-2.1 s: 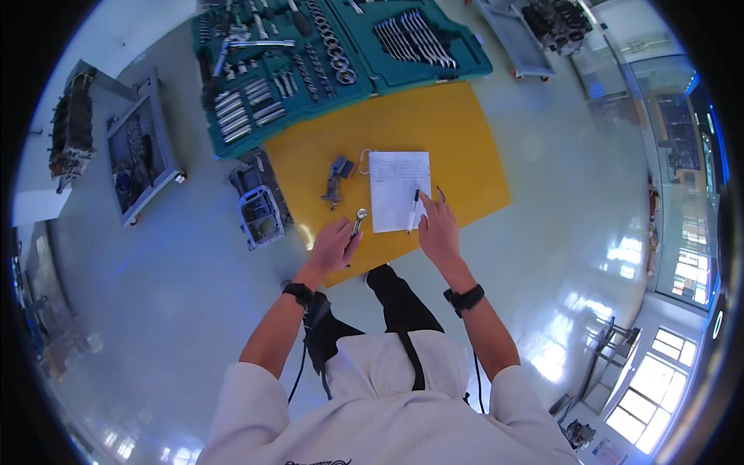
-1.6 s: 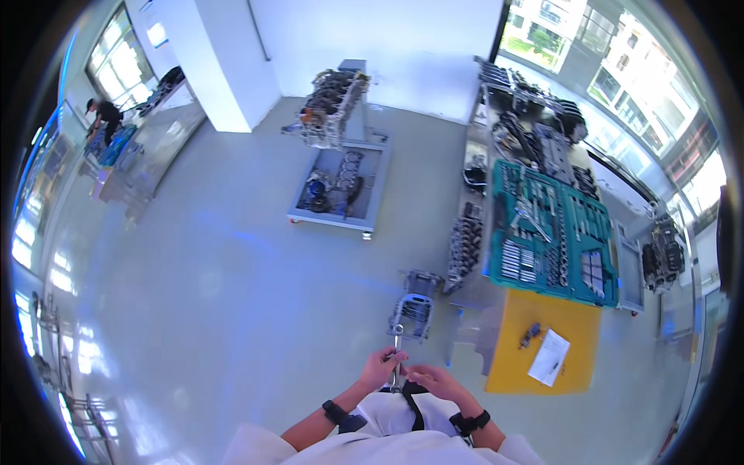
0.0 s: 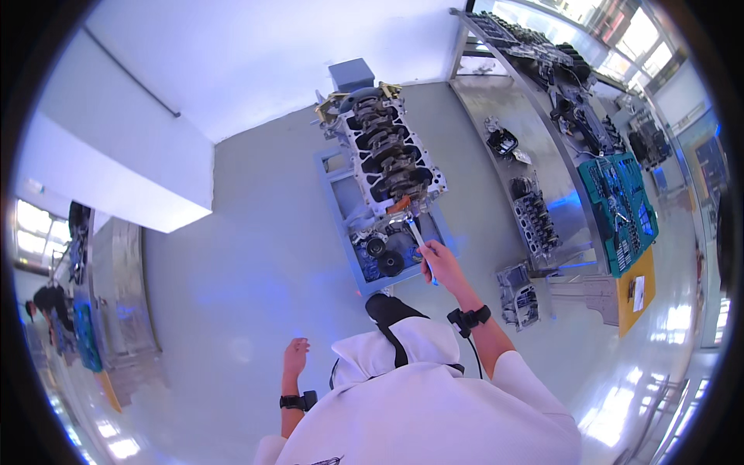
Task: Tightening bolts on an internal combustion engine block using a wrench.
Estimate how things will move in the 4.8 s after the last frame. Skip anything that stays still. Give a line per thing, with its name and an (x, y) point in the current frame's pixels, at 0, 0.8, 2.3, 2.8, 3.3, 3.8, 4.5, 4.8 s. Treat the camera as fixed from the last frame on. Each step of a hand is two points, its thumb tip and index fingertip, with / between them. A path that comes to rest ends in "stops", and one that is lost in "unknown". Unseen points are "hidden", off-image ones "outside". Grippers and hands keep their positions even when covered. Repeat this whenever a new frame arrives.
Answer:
silver combination wrench: (422, 248) (411, 234) (381, 209) (405, 239) (385, 219) (399, 230) (398, 226) (392, 222)
left hand: (303, 341)/(305, 341) (339, 227)/(343, 228) (347, 179)/(352, 182) (372, 166)/(378, 169) (370, 185)/(375, 186) (373, 202)/(377, 205) (359, 194)/(363, 196) (255, 210)/(258, 214)
right hand: (425, 250)/(421, 256) (415, 238)/(409, 248) (378, 202)/(368, 203) (408, 236)/(400, 238) (386, 219)/(375, 223) (403, 228)/(393, 233) (404, 222)/(393, 230) (394, 218)/(382, 226)

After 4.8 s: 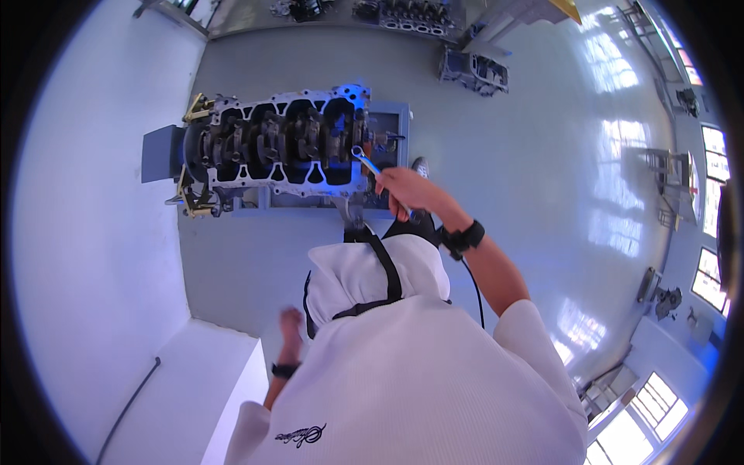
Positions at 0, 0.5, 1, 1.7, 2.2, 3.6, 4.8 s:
silver combination wrench: (385, 183) (379, 192) (395, 177) (353, 173) (394, 178) (364, 182) (374, 174)
left hand: (291, 311)/(296, 308) (366, 320)/(372, 319) (366, 322)/(372, 323) (207, 217)/(222, 211) (302, 137)/(320, 136) (348, 188)/(358, 189) (344, 191)/(353, 192)
right hand: (382, 178)/(383, 195) (380, 185)/(379, 203) (398, 175)/(397, 190) (355, 174)/(349, 186) (395, 179)/(399, 191) (365, 182)/(361, 189) (376, 173)/(373, 184)

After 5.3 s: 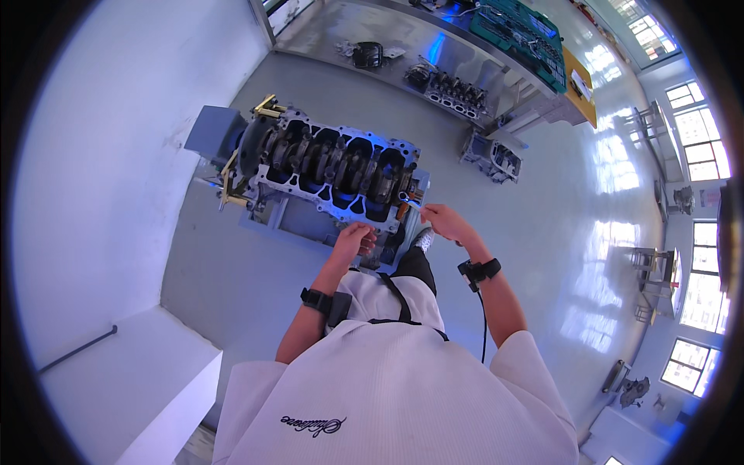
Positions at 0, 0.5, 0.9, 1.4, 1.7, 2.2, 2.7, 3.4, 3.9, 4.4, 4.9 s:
silver combination wrench: (429, 214) (382, 231) (424, 221) (416, 231) (385, 215) (430, 211) (400, 234) (433, 217) (430, 222) (410, 224) (438, 213)
left hand: (367, 228)/(373, 231) (358, 229)/(365, 231) (358, 228)/(364, 229) (351, 228)/(358, 229) (352, 227)/(359, 228) (353, 224)/(360, 224) (343, 223)/(352, 226) (340, 220)/(351, 226) (336, 223)/(344, 227) (351, 215)/(361, 219) (340, 217)/(349, 221)
right hand: (426, 210)/(428, 224) (388, 218)/(381, 227) (423, 214)/(418, 222) (412, 222)/(412, 237) (386, 215)/(378, 223) (428, 210)/(426, 221) (401, 221)/(397, 235) (429, 209)/(426, 220) (423, 214)/(426, 229) (408, 216)/(401, 225) (431, 204)/(430, 217)

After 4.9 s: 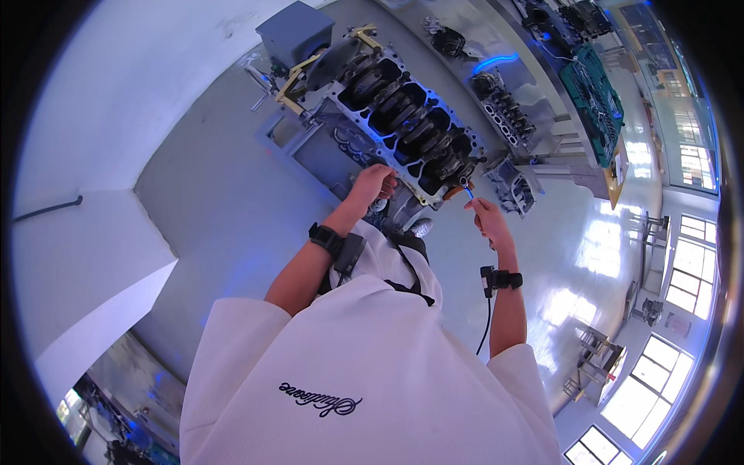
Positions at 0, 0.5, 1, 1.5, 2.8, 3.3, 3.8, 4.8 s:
silver combination wrench: (479, 210) (432, 199) (473, 217) (420, 232) (451, 215) (435, 187) (467, 208) (451, 209)
left hand: (389, 170)/(395, 177) (392, 174)/(398, 182) (391, 178)/(396, 185) (390, 180)/(395, 187) (379, 178)/(384, 184) (380, 178)/(384, 185) (392, 186)/(397, 193) (328, 195)/(335, 201)
right hand: (477, 199)/(469, 211) (447, 187)/(432, 191) (474, 202)/(466, 216) (420, 204)/(413, 215) (456, 205)/(445, 216) (438, 186)/(429, 183) (468, 204)/(462, 216) (454, 201)/(447, 206)

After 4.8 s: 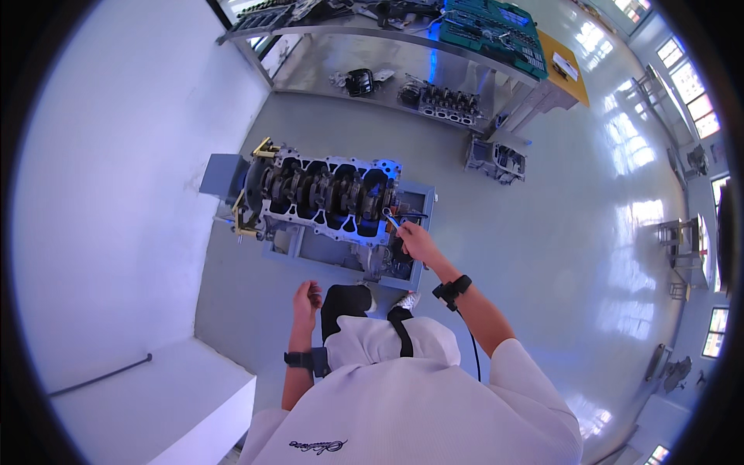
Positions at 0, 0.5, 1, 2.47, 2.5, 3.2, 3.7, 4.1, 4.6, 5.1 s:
silver combination wrench: (405, 237) (407, 241) (378, 240) (405, 240) (405, 239) (363, 228) (409, 232) (358, 233) (406, 239) (372, 243)
left hand: (308, 284)/(316, 285) (335, 256)/(341, 260) (331, 248)/(336, 253) (335, 247)/(341, 250) (337, 245)/(343, 248) (328, 249)/(334, 252) (342, 255)/(348, 257) (335, 260)/(342, 263) stops
right hand: (401, 229)/(401, 236) (403, 236)/(402, 246) (383, 236)/(375, 239) (402, 236)/(399, 240) (404, 235)/(402, 240) (360, 228)/(353, 234) (407, 230)/(410, 241) (360, 226)/(352, 233) (404, 234)/(402, 239) (372, 238)/(366, 247)

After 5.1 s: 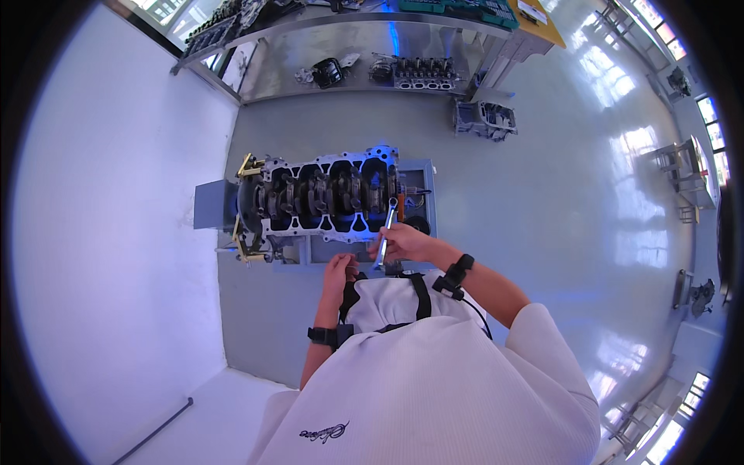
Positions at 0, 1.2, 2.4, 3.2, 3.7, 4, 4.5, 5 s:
silver combination wrench: (385, 235) (369, 234) (412, 225) (417, 226) (377, 226) (406, 232) (413, 233) (399, 217)
left hand: (348, 258)/(354, 258) (344, 261)/(350, 263) (344, 262)/(350, 262) (339, 254)/(346, 256) (342, 257)/(348, 261) (330, 255)/(336, 258) (327, 249)/(333, 252) (307, 245)/(314, 246)
right hand: (384, 230)/(380, 241) (367, 235)/(363, 242) (411, 223)/(409, 235) (417, 224)/(417, 240) (383, 222)/(370, 229) (408, 229)/(399, 236) (412, 230)/(412, 244) (402, 222)/(398, 228)

